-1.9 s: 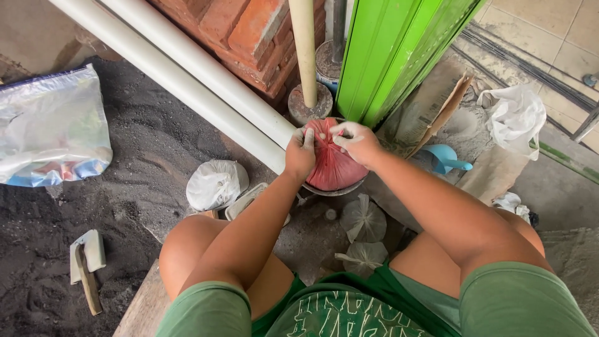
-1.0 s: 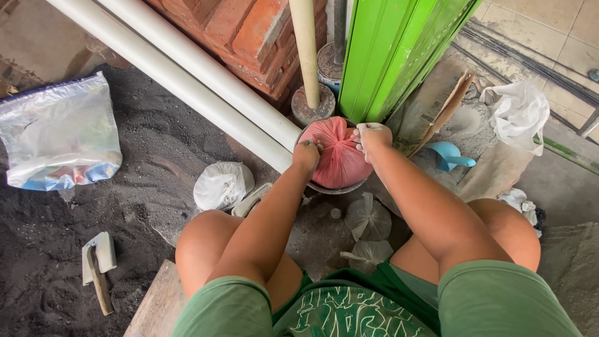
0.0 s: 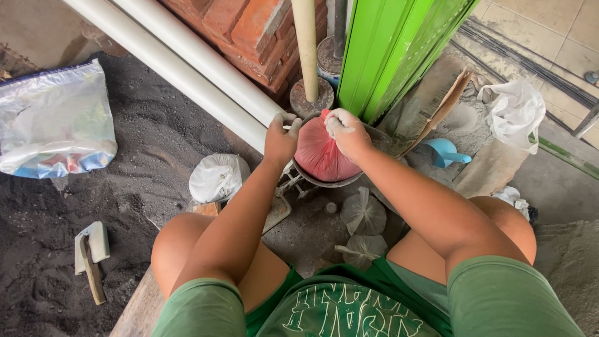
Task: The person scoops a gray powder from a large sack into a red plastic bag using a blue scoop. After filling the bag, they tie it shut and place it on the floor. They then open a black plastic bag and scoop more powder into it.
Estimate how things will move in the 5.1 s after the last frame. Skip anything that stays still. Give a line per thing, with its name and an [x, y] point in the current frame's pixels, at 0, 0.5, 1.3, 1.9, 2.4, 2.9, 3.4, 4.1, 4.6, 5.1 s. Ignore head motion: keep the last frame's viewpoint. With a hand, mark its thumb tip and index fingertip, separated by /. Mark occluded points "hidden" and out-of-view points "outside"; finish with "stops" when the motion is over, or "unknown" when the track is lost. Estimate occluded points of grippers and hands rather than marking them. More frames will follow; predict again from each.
red plastic bag of powder: [326, 152] [326, 146] [333, 176] [324, 239] [308, 223] [308, 223] [303, 228] [301, 227] [312, 224] [345, 225]
left hand: [299, 119]/[295, 118] [296, 149]/[294, 147] [300, 164]/[315, 180] [295, 212]/[294, 224] [294, 213]/[286, 224] [284, 236]/[283, 243] [287, 257]/[293, 265] [285, 249]/[291, 262] [302, 241]/[293, 248] [311, 232]/[306, 228]
right hand: [332, 119]/[325, 123] [338, 104]/[331, 107] [344, 140]/[339, 149] [314, 233]/[316, 238] [298, 227]/[302, 232] [298, 237]/[305, 241] [293, 242]/[300, 244] [289, 237]/[295, 241] [311, 230]/[315, 235] [364, 227]/[361, 231]

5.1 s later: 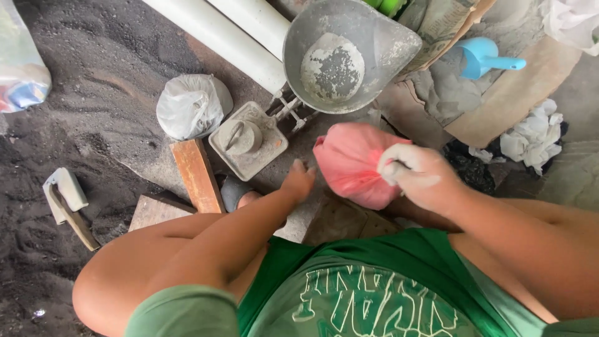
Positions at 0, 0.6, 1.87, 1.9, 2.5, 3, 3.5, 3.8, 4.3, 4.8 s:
red plastic bag of powder: [360, 164] [405, 146] [312, 158] [313, 158] [311, 155] [311, 147] [307, 146] [311, 145] [312, 144] [317, 149]
small metal scale weight: hidden [328, 127] hidden hidden [271, 174] stops
left hand: [312, 167]/[305, 162] [325, 139]/[325, 141] [285, 169]/[278, 153] [285, 169]/[278, 153] [323, 180]/[302, 146] [312, 164]/[296, 144] [323, 162]/[309, 136] [323, 169]/[320, 144] [331, 168]/[336, 145] [352, 155]/[346, 148]
right hand: [385, 165]/[381, 171] [432, 140]/[429, 150] [314, 162]/[313, 167] [315, 160]/[313, 165] [309, 153]/[309, 159] [295, 159]/[297, 160] [329, 144]/[329, 145] [340, 159]/[340, 157] [432, 121]/[442, 112] [545, 150]/[547, 159]

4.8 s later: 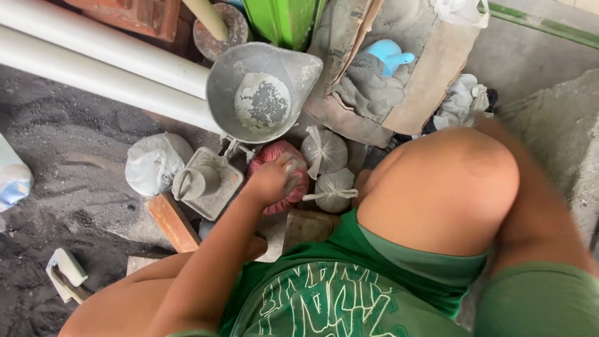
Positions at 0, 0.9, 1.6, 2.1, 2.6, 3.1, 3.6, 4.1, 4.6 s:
black plastic bag: [404, 159] [404, 159] [464, 133] [502, 83] [246, 125] [227, 85] [234, 136] [224, 119] [229, 104]
crumpled white plastic bag: [463, 101] [511, 74] [506, 82] stops
left hand: [299, 176]/[293, 171] [209, 216]/[210, 197] [205, 227]/[201, 213] [198, 209]/[199, 192] [211, 123]/[212, 117] [145, 112]/[155, 109] [242, 133]/[204, 77] [229, 127]/[209, 126] [150, 110]/[160, 102]
right hand: [479, 125]/[485, 131] [495, 99]/[547, 69] [456, 157]/[457, 175] [515, 61]/[532, 54] [242, 109]/[260, 78] [281, 51]/[283, 33] [248, 97]/[259, 93] [228, 128]/[241, 103] [291, 72]/[296, 38]

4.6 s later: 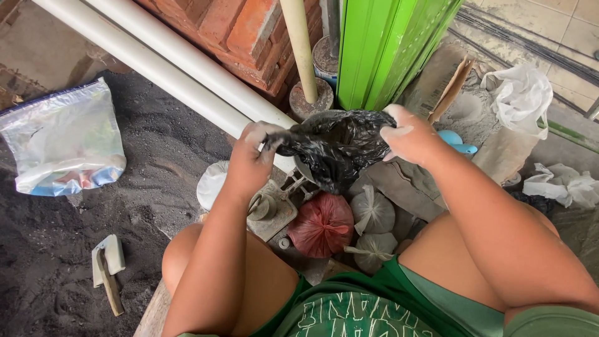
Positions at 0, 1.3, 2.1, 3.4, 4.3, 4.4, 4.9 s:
black plastic bag: [335, 146] [337, 160] [330, 141] [337, 153] [336, 142] [336, 140] [324, 140]
left hand: [277, 137]/[286, 134] [300, 152]/[292, 154] [285, 144]/[268, 123] [310, 174]/[299, 150] [310, 167]/[310, 151] [314, 162]/[312, 149] [256, 205]/[249, 200]
right hand: [386, 134]/[391, 112] [372, 140]/[384, 131] [382, 143]/[379, 112] [366, 174]/[372, 129] [315, 144]/[324, 150] [318, 145]/[328, 153] [293, 254]/[296, 254]

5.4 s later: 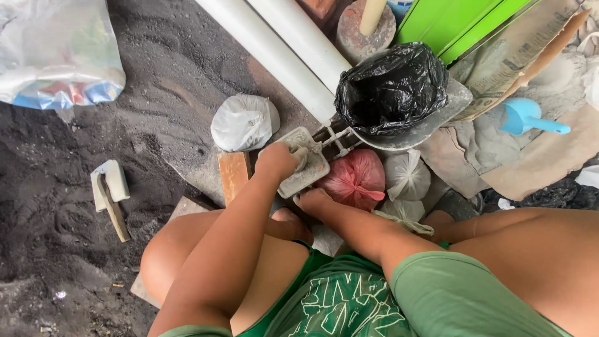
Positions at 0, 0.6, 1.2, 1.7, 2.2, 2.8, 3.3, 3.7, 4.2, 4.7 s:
blue plastic scoop: [527, 117] [527, 117] [527, 117] [527, 117] [527, 117] [527, 117] [527, 117] [527, 117] [526, 110] [517, 107]
large metal scale weight: [295, 155] [248, 157] [225, 177] [239, 176] [299, 219] [314, 207] [317, 216] [311, 208] [303, 204] [303, 205]
small metal scale weight: [299, 198] [298, 185] [290, 162] stops
left hand: [305, 152]/[293, 157] [241, 136]/[235, 153] [222, 157]/[213, 177] [237, 163]/[227, 175] [298, 212]/[292, 211] [310, 211]/[316, 192] [321, 211]/[311, 217] [327, 203]/[317, 204] [311, 209]/[302, 205] [309, 212]/[298, 211]
right hand: [304, 198]/[301, 194] [291, 195]/[304, 179] [288, 168]/[295, 157] [302, 155]/[310, 147] [439, 179]/[444, 164] [525, 152]/[527, 137] [528, 138]/[525, 125] [559, 123]/[561, 113] [548, 127]/[561, 128] [520, 127]/[522, 128]

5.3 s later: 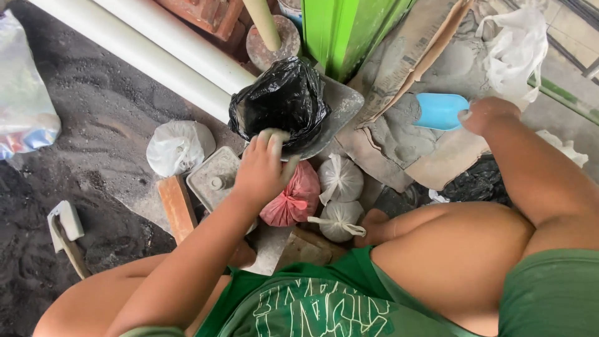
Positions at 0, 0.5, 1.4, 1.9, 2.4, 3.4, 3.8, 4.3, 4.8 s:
black plastic bag: [279, 101] [287, 111] [285, 109] [284, 109] [284, 109] [283, 122] [286, 122] [289, 122] [291, 120]
blue plastic scoop: [442, 111] [419, 111] [409, 112] [429, 112] [460, 110] [327, 105] [322, 114] stops
left hand: [296, 158]/[285, 138] [328, 148]/[318, 125] [313, 154]/[305, 133] [259, 153]/[248, 132] [182, 127]/[176, 122] [245, 127]/[237, 122] [250, 123]/[241, 118] [253, 125]/[243, 117] [256, 127]/[246, 118]
right hand: [464, 109]/[474, 103] [435, 111]/[444, 113] [428, 114]/[435, 116] [456, 116]/[466, 114] [493, 119]/[508, 104] [359, 107]/[378, 123] [349, 114]/[370, 130] [348, 121]/[366, 126] [343, 121]/[363, 123]

